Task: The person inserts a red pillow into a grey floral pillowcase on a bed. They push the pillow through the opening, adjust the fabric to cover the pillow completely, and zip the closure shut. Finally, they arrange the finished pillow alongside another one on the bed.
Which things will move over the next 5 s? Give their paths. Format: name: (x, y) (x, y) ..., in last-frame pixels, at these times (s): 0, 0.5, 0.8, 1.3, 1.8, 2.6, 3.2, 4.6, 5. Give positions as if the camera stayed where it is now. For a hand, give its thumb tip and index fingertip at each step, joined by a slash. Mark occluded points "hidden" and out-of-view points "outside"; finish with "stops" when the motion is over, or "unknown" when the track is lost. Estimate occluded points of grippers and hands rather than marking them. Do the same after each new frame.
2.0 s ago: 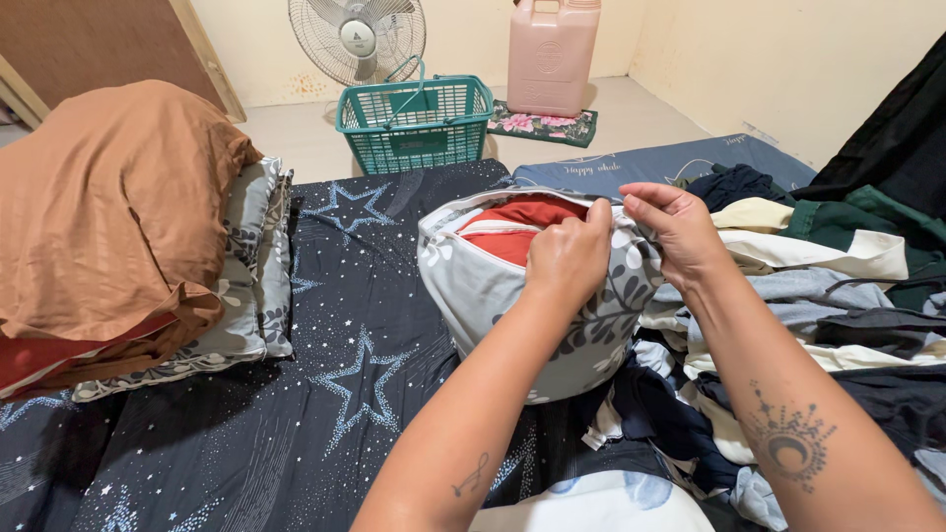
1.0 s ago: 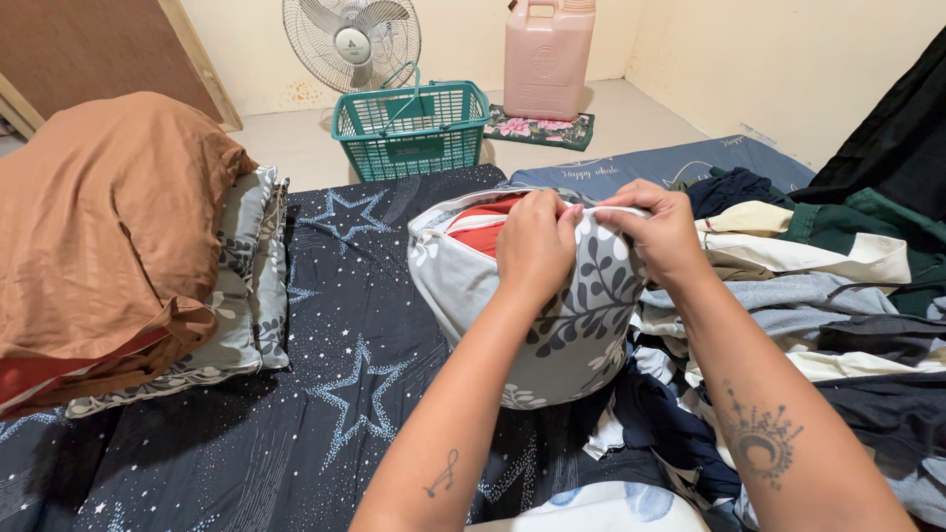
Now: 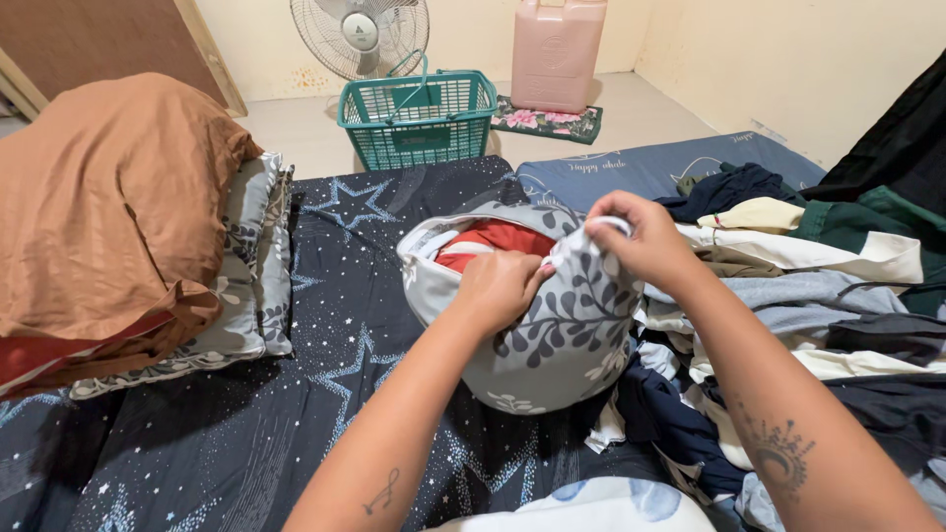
left hand: (551, 271)/(536, 278) (537, 253)/(529, 250) (536, 245)/(527, 255) (537, 233)/(522, 225) (535, 223)/(528, 236) (531, 222)/(524, 226) (516, 248)/(515, 247) (561, 256)/(542, 251) (546, 239)/(556, 233)
right hand: (585, 235)/(588, 225) (562, 227)/(567, 217) (560, 220)/(560, 221) (545, 221)/(546, 220) (546, 222)/(546, 219) (576, 206)/(576, 207) (567, 217)/(566, 208) (566, 227)/(569, 220) (570, 239)/(572, 232)

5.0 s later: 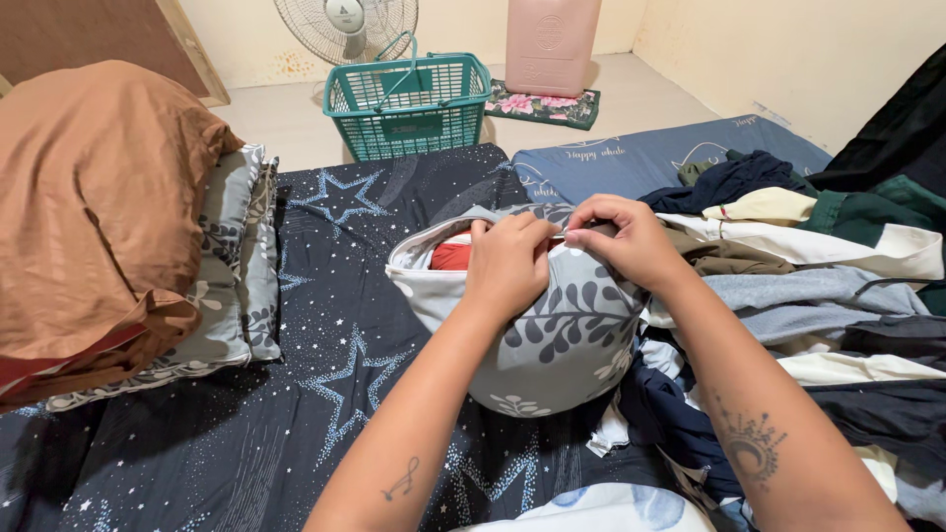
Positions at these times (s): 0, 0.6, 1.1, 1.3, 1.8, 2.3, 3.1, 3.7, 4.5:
grey floral pillowcase with red pillow inside: (535, 313) (537, 308) (531, 304) (527, 305) (524, 305) (518, 309) (526, 325) (518, 324) (525, 327)
left hand: (545, 242)/(556, 235) (568, 234)/(560, 226) (544, 230)/(533, 230) (528, 231)/(514, 232) (506, 271)/(486, 239) (502, 262)/(495, 258) (501, 271)/(497, 272) (491, 266)/(493, 251) (503, 258)/(484, 259)
right hand: (570, 240)/(573, 232) (573, 227)/(568, 220) (567, 233)/(574, 227) (568, 231)/(575, 226) (567, 234)/(570, 227) (537, 252)/(538, 234) (536, 281)/(543, 271) (516, 253)/(522, 246) (529, 261)/(537, 256)

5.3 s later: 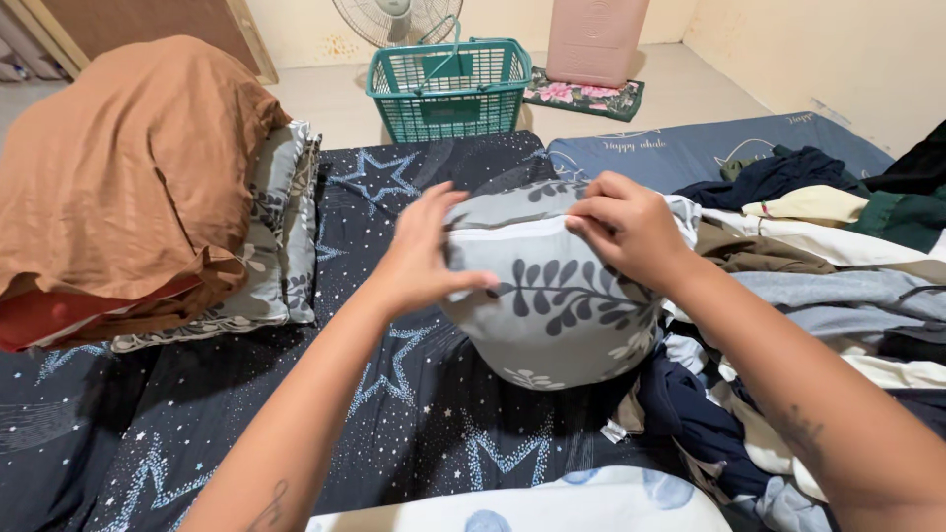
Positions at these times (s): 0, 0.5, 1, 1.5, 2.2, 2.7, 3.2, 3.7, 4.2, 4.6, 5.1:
grey floral pillowcase with red pillow inside: (559, 284) (515, 257) (440, 240) (400, 213) (403, 216) (401, 222) (412, 240) (423, 155) (483, 65) (481, 109) (481, 109)
left hand: (485, 278)/(461, 197) (455, 282)/(428, 206) (368, 259)/(335, 245) (385, 303)/(336, 253) (356, 327)/(361, 264) (347, 284)/(319, 295) (358, 305)/(351, 310) (373, 243)/(350, 237) (466, 161)/(432, 127) (447, 218)/(433, 199) (143, 173)/(83, 242)
right hand: (569, 224)/(574, 213) (646, 266)/(676, 258) (548, 311)/(584, 288) (507, 264)/(533, 237) (409, 270)/(411, 226) (519, 252)/(528, 261) (527, 274)/(533, 285) (543, 216)/(552, 207) (605, 142)/(649, 132) (507, 217)/(517, 203) (483, 223)/(489, 216)

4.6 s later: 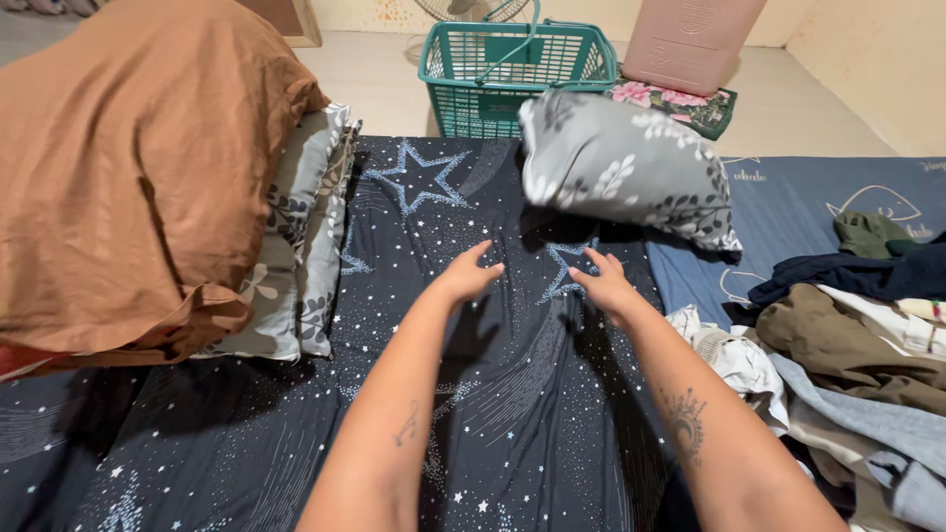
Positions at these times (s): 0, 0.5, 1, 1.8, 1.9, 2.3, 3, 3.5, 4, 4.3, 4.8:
brown pillow: (145, 180) (125, 177) (111, 180) (353, 91) (392, 98) (599, 142) (454, 176) (471, 187) (459, 203) (488, 219) (793, 73)
left hand: (501, 267)/(484, 236) (102, 205)/(15, 291) (76, 237)/(61, 336) (281, 104)/(312, 71) (342, 138)/(357, 92) (430, 212)/(424, 171) (348, 261)/(333, 218) (315, 306)/(293, 254) (351, 323)/(326, 282) (374, 274)/(323, 302) (512, 141)/(529, 128)
right hand: (574, 270)/(588, 250) (545, 276)/(551, 264) (552, 278)/(554, 277) (535, 54)/(445, 63) (542, 73)/(483, 66) (648, 214)/(639, 189) (424, 291)/(442, 273) (499, 239)/(557, 268) (530, 235)/(584, 217) (584, 212)/(585, 201) outside

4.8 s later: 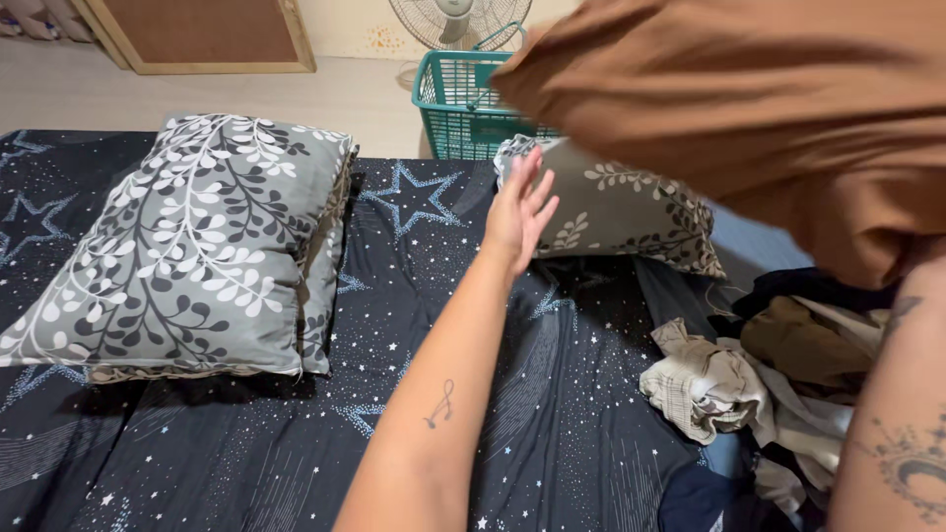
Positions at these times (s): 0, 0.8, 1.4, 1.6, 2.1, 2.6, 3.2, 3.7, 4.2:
brown pillow: (769, 111) (734, 233) stops
grey floral pillow: (192, 248) (192, 248) (168, 236) (158, 219) (384, 146) (399, 179) (372, 218) stops
grey floral pillow: (313, 318) (313, 318) (313, 318) (313, 318) (313, 318) (229, 262) (178, 224) (70, 123) outside
left hand: (513, 167)/(528, 155) (217, 280)/(133, 307) (196, 275)/(201, 284) (226, 263)/(239, 253) (235, 249)/(250, 247) (296, 319)/(230, 332) (233, 276)/(156, 246) outside outside
right hand: (944, 164)/(931, 131) (525, 261)/(528, 253) (372, 331)/(372, 327) (374, 278)/(372, 290) (401, 204)/(386, 198) (389, 248)/(408, 252) (403, 365)/(408, 315) (409, 385)/(427, 349) (354, 229)/(360, 242)

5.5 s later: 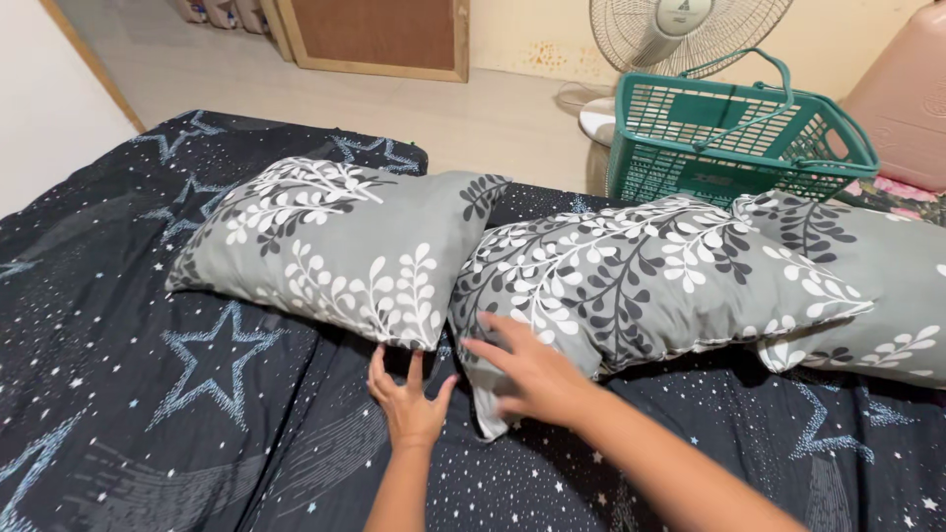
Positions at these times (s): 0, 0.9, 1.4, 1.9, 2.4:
grey floral pillowcase with red pillow inside: (865, 288) (865, 288) (865, 288) (865, 288) (754, 280)
grey floral pillow: (636, 288) (566, 260) (585, 217) (558, 240) (546, 251)
left hand: (451, 373)/(414, 344) (443, 364)/(430, 323) (453, 353)/(430, 319) (460, 355)/(437, 321) (538, 424)/(495, 378)
right hand: (513, 403)/(483, 338) (601, 283)/(597, 255) (600, 232)/(611, 205) (602, 306)/(602, 261) (684, 312)/(718, 311)

